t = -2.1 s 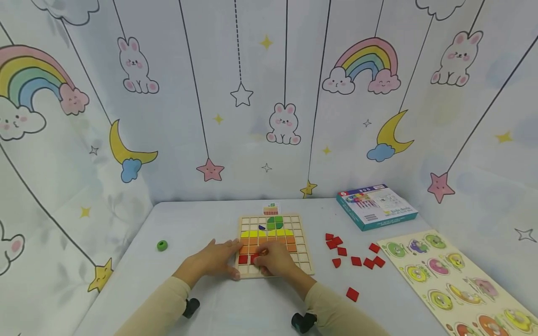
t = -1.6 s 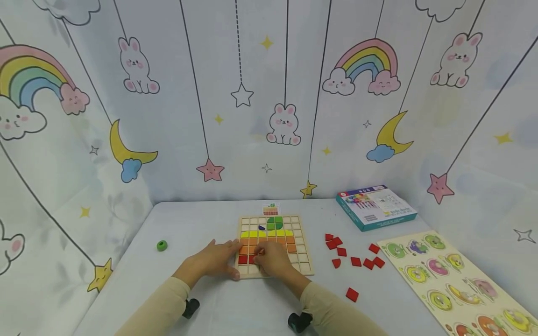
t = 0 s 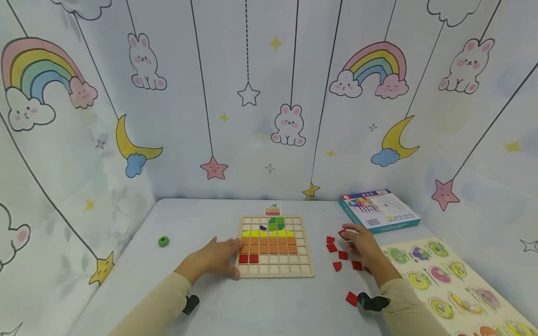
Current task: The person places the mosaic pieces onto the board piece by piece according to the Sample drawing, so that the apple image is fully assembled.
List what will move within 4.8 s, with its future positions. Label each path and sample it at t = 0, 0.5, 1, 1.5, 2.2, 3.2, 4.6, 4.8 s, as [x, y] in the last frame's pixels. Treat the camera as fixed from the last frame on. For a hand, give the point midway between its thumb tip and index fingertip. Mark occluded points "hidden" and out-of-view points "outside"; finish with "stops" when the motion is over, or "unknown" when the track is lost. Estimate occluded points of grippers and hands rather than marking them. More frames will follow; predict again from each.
red square tile: [342, 232] [318, 223] [277, 245] [264, 257] stops
red square tile: [343, 255] [343, 255] [343, 255] [343, 255] [343, 255] [345, 247] [274, 258] [274, 258]
right hand: [344, 231] [323, 223] [279, 245] [265, 259] [337, 237] [348, 250] [283, 253] [310, 241]

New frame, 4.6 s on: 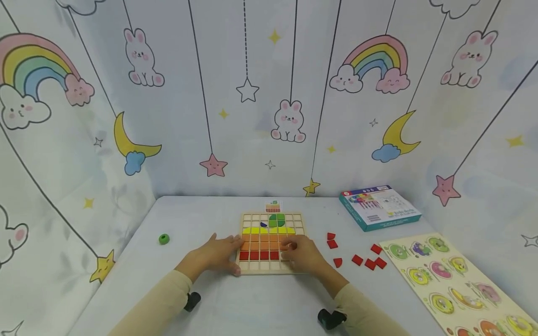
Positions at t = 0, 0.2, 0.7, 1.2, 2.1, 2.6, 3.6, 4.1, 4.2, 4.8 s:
red square tile: [332, 245] [332, 244] [331, 244] [333, 244] [322, 234] [289, 251] [285, 255] stops
right hand: [283, 250] [310, 238] [332, 243] [334, 249] [322, 233] [288, 254] [364, 232] [380, 244] [379, 246] [375, 248]

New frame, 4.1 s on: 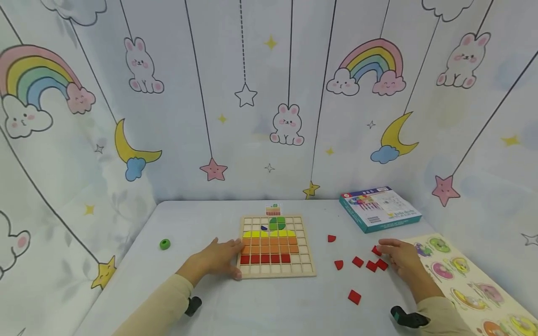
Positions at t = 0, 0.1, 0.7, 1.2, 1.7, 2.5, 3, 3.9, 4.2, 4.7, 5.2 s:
red square tile: [377, 251] [376, 251] [377, 248] [357, 236] [320, 237] [295, 258] stops
red quarter-circle tile: [331, 238] [331, 238] [331, 238] [331, 238] hidden hidden [331, 238] [315, 222] [288, 231] [245, 268] [245, 268]
right hand: [381, 245] [380, 248] [376, 250] [359, 232] [321, 238] [307, 244] [334, 239] [318, 223] [289, 233] [247, 270] [248, 276]

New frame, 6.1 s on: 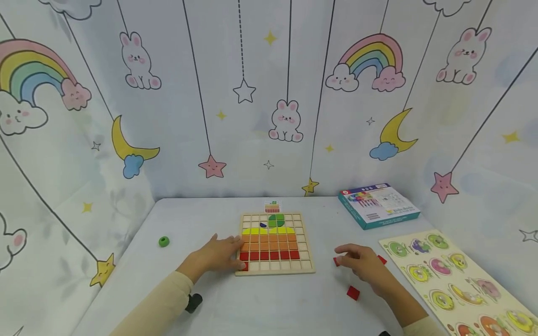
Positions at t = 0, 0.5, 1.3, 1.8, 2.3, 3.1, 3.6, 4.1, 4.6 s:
red square tile: [353, 293] [353, 293] [348, 258] [298, 238] [256, 262] stops
red square tile: [356, 258] [356, 258] [356, 258] [356, 258] [356, 258] [356, 258] [356, 259] [356, 259] [332, 234]
right hand: [337, 257] [353, 284] [347, 255] [302, 237] [257, 265] [260, 266] [357, 248] [359, 259] [336, 231]

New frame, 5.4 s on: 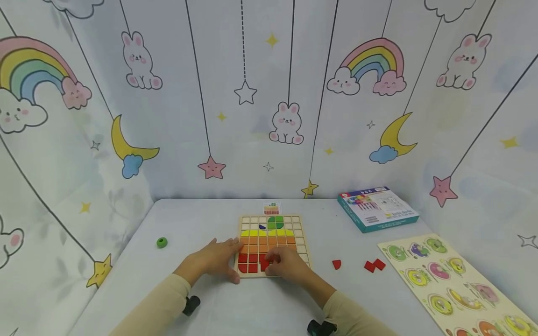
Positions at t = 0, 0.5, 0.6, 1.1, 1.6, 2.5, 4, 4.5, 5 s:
red square tile: [370, 266] [370, 266] [370, 266] [369, 266] [367, 267] [324, 235] [274, 267] stops
right hand: [266, 267] [269, 266] [279, 260] [368, 255] [370, 267] [329, 233] [376, 250] [384, 263] [384, 268]

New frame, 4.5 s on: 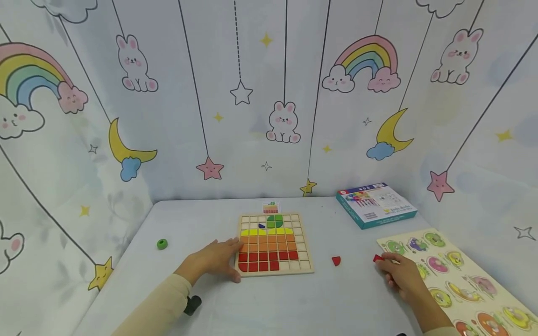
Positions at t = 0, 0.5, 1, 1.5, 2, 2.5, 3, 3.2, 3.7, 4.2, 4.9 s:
red square tile: [377, 259] [378, 260] [366, 248] [314, 240] [284, 265] stops
red quarter-circle tile: [336, 260] [336, 260] [336, 260] [336, 260] [336, 260] [336, 260] [336, 260] [336, 260] [333, 257] [301, 260] [293, 264]
right hand: [383, 259] [383, 263] [368, 251] [317, 241] [286, 268] [320, 246] [340, 259] [339, 263] [335, 260] [302, 264] [296, 268]

